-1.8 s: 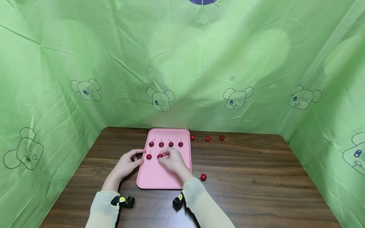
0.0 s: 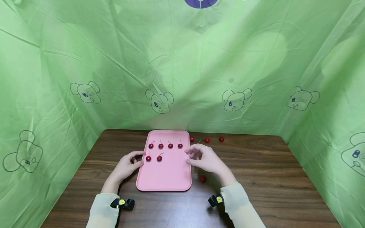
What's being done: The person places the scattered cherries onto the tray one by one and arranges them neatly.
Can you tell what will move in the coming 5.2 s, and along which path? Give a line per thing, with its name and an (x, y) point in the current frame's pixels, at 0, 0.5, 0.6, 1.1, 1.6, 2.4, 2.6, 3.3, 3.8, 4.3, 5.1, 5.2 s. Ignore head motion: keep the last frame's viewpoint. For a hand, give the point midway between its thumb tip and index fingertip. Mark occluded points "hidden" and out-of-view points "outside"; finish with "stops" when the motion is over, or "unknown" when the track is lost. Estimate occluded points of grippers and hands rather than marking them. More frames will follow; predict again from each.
right hand: (185, 158) (201, 168) (203, 169) (205, 175) (203, 178) stops

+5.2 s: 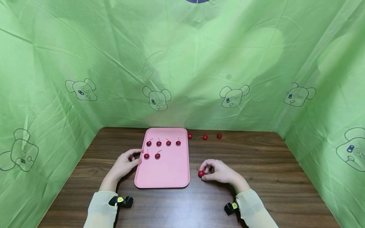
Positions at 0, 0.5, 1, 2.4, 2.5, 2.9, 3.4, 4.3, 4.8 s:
red cherry: (201, 174) (201, 173) (202, 171) (173, 150) (171, 149) (169, 152) (169, 153) stops
right hand: (200, 176) (200, 175) (202, 174) (171, 152) (170, 151) (167, 154) (167, 155) stops

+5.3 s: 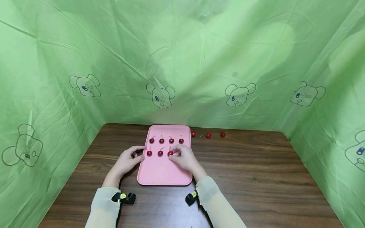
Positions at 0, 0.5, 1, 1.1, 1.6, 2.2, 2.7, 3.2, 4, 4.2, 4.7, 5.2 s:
right hand: (168, 155) (168, 155) (170, 154) (170, 153) (181, 145) (203, 137) (221, 137) stops

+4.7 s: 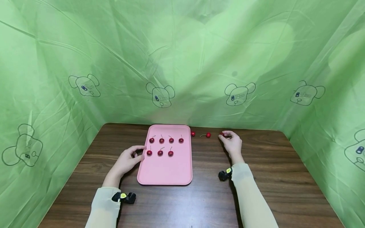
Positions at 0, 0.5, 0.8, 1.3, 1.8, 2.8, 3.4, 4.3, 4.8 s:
red cherry: (223, 134) (224, 135) (225, 135) (224, 133) (214, 130) (194, 136) (186, 143) (182, 153) (182, 153)
right hand: (221, 135) (222, 135) (224, 135) (222, 134) (213, 132) (193, 138) (185, 145) (181, 155) (181, 155)

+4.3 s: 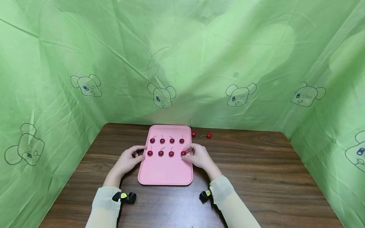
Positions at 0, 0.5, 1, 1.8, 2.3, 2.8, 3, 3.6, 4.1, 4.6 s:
right hand: (182, 155) (181, 156) (183, 154) (193, 144) (202, 137) (206, 131) (207, 131) (207, 136) stops

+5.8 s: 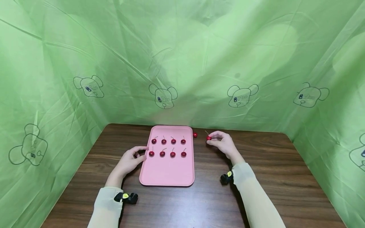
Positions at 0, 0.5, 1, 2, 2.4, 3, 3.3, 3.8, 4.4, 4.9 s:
red cherry: (209, 138) (198, 135) (177, 141) (150, 161) (150, 166) stops
right hand: (208, 140) (197, 137) (176, 144) (149, 164) (147, 168) (148, 170) (148, 170) (148, 170) (149, 166) (161, 151)

